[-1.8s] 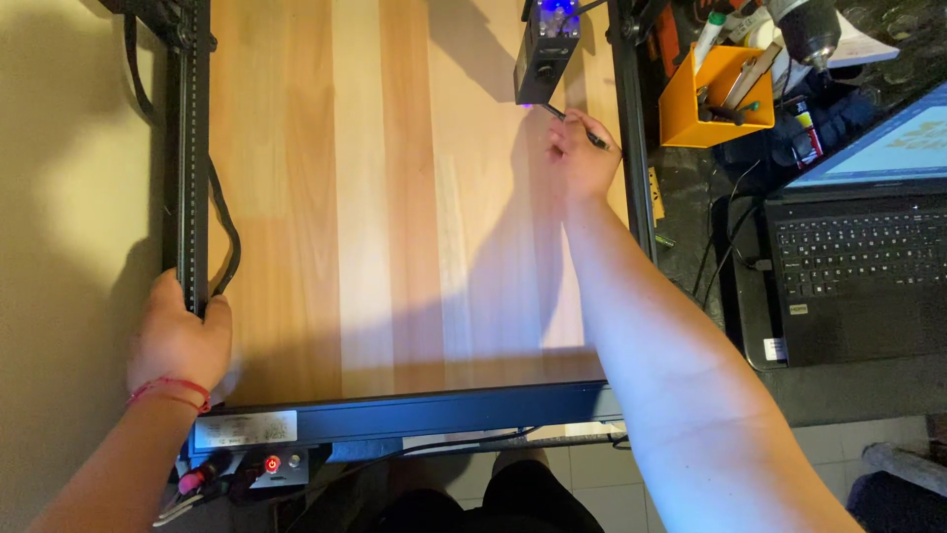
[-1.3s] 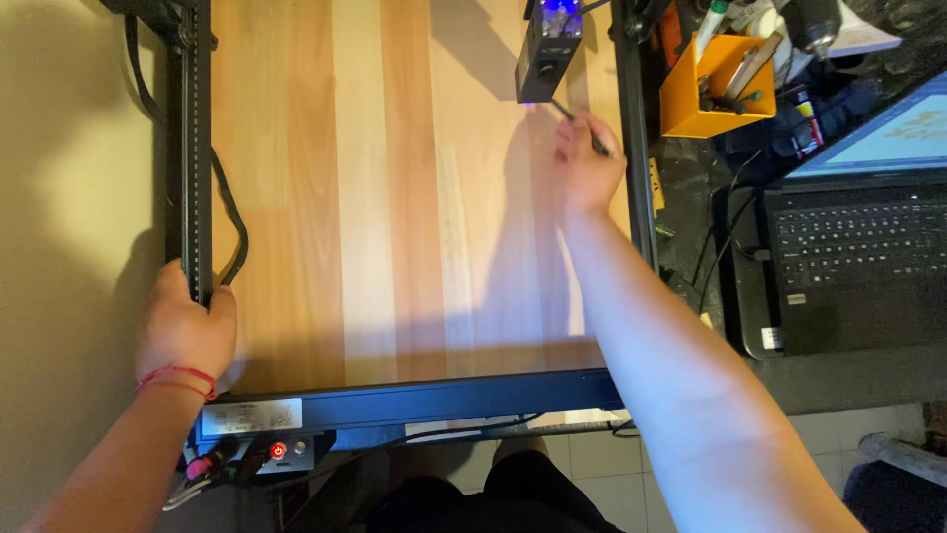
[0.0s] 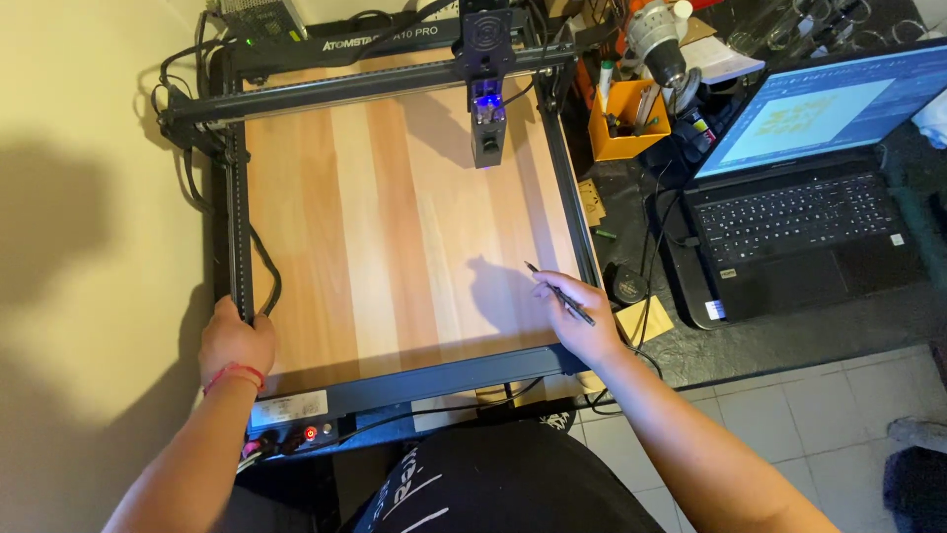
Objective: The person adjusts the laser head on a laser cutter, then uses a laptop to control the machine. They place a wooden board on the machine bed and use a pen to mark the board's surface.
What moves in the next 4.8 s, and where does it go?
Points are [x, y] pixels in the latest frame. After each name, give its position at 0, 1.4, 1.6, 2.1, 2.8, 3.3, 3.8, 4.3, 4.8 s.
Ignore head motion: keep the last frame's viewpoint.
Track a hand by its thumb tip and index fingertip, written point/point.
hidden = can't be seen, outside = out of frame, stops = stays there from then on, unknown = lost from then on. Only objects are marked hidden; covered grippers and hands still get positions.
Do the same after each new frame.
black pen: [561, 295] [555, 294] [554, 294] [553, 299] [543, 295] stops
left hand: [258, 320]/[242, 315] [258, 319]/[239, 311] [259, 319]/[240, 312] [259, 319]/[241, 313] [317, 306]/[269, 269] [510, 369]/[507, 346] [511, 371]/[504, 352] stops

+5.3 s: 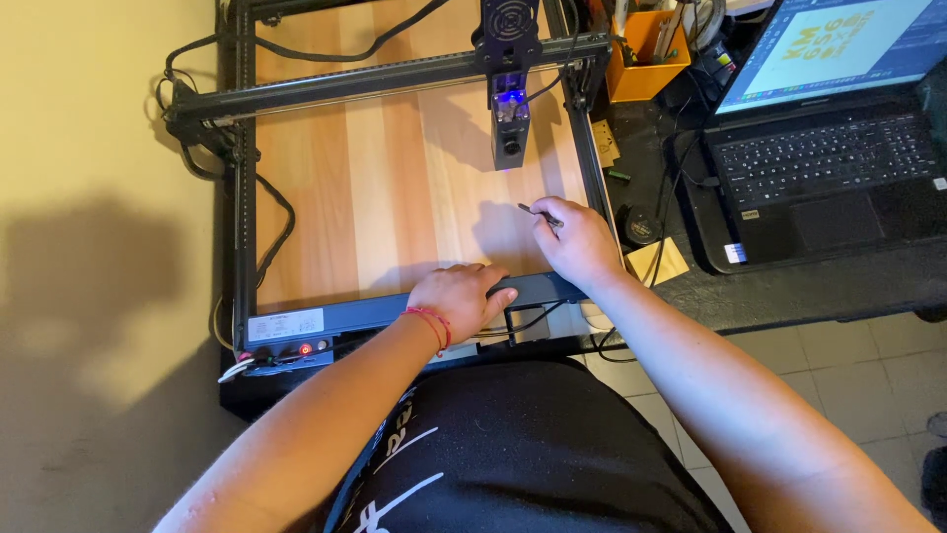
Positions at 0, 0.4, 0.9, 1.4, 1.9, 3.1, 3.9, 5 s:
black pen: [542, 215] [543, 216] [542, 217] [542, 215] [533, 211] [538, 183] [550, 251] [487, 257]
left hand: [510, 289]/[505, 278] [510, 290]/[505, 278] [510, 290]/[504, 279] [510, 291]/[505, 279] [510, 291]/[503, 277] [509, 292]/[503, 278] [508, 292]/[505, 278] [452, 303]/[447, 296]
right hand: [538, 218]/[531, 212] [540, 217]/[532, 213] [539, 217]/[533, 214] [541, 215]/[532, 211] [535, 214]/[524, 206] [543, 197]/[535, 186] [552, 269]/[542, 256] [490, 288]/[478, 263]

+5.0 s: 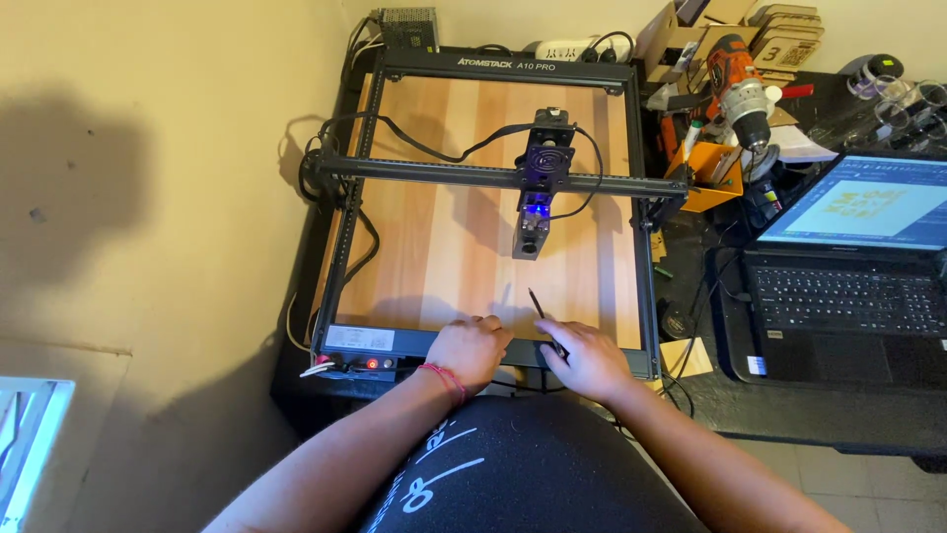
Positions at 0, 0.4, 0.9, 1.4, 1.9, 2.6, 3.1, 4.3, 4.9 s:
black pen: [547, 323] [547, 326] [545, 325] [544, 325] [539, 327] [540, 333] [541, 334] [422, 306] [367, 248]
left hand: [505, 354]/[502, 347] [507, 360]/[499, 351] [507, 370]/[500, 353] [507, 375]/[502, 354] [506, 377]/[503, 353] [507, 374]/[504, 355] [508, 373]/[506, 351] [422, 309]/[439, 311] [371, 256]/[379, 268]
right hand: [546, 350]/[538, 326] [549, 352]/[538, 328] [550, 352]/[536, 328] [557, 351]/[535, 328] [548, 351]/[531, 333] [541, 350]/[531, 334] [543, 351]/[533, 334] [521, 363]/[509, 340] [532, 389]/[523, 350]

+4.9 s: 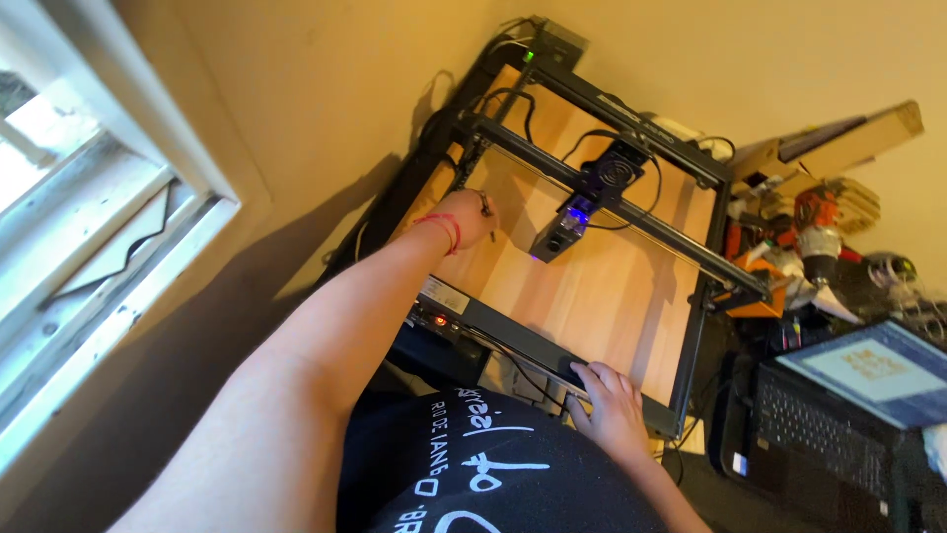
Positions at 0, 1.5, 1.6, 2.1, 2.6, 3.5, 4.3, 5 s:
black pen: [487, 212] [490, 219] [491, 217] [490, 215] [490, 213] [476, 202] [466, 202] [473, 205]
left hand: [486, 220]/[489, 234] [493, 219]/[485, 233] [494, 219]/[486, 234] [483, 230]/[484, 232] [478, 229]/[479, 235] [491, 206]/[476, 223] [468, 218]/[468, 223] [472, 216]/[477, 227]

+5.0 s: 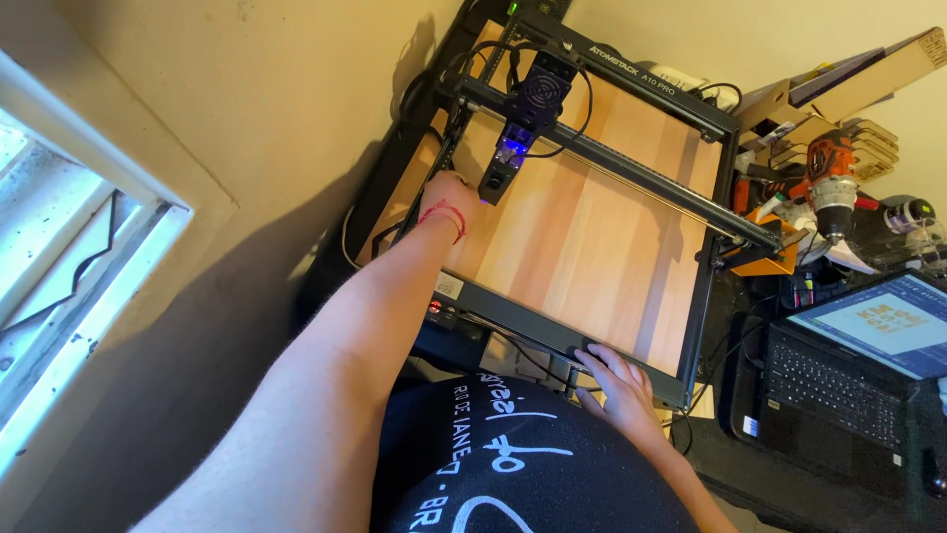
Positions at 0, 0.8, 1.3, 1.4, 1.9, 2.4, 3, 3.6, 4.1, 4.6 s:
black pen: [462, 181] [478, 180] [480, 168] [485, 160] [521, 199] [550, 232] [520, 211] [534, 207] [638, 340] [622, 336]
left hand: [462, 192]/[468, 204] [479, 190]/[481, 199] [488, 172]/[491, 185] [503, 165]/[508, 172] [616, 349]/[626, 331] [537, 356]/[529, 310] [532, 345]/[528, 323] [551, 391]/[526, 317] [552, 374]/[533, 303] [573, 359]/[546, 301]
right hand: [578, 392]/[579, 353] [578, 392]/[577, 354] [580, 390]/[576, 354] [581, 391]/[577, 354] [592, 353]/[588, 315] [525, 220]/[518, 214] [500, 201]/[491, 196] [511, 197]/[503, 192] [616, 325]/[607, 312] [603, 327]/[597, 311]

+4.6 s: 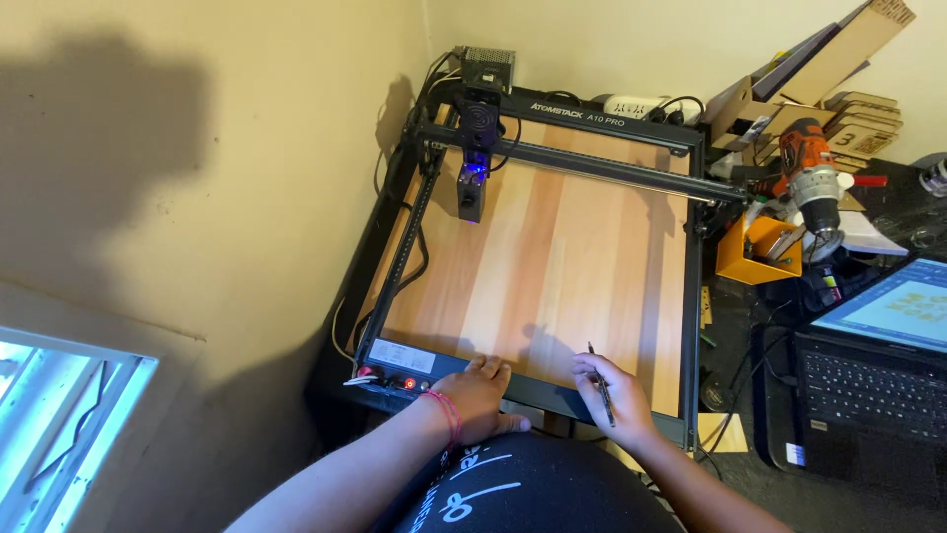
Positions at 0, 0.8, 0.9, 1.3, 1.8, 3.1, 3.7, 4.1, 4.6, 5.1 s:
black pen: [601, 383] [621, 383] [618, 381] [621, 379] [621, 369] [620, 370] [623, 371] [625, 372] [626, 299] [520, 187]
left hand: [531, 423]/[509, 363] [535, 421]/[507, 365] [535, 423]/[508, 364] [534, 426]/[506, 365] [530, 425]/[506, 365] [529, 428]/[506, 369] [530, 428]/[506, 370] [532, 426]/[505, 372] [535, 426]/[505, 369] [542, 442]/[514, 368]
right hand: [578, 378]/[573, 360] [599, 360]/[583, 352] [597, 361]/[584, 351] [599, 362]/[587, 348] [602, 358]/[588, 351] [602, 359]/[588, 353] [603, 360]/[588, 354] [603, 359]/[586, 357] [600, 290]/[597, 296] [514, 181]/[519, 186]

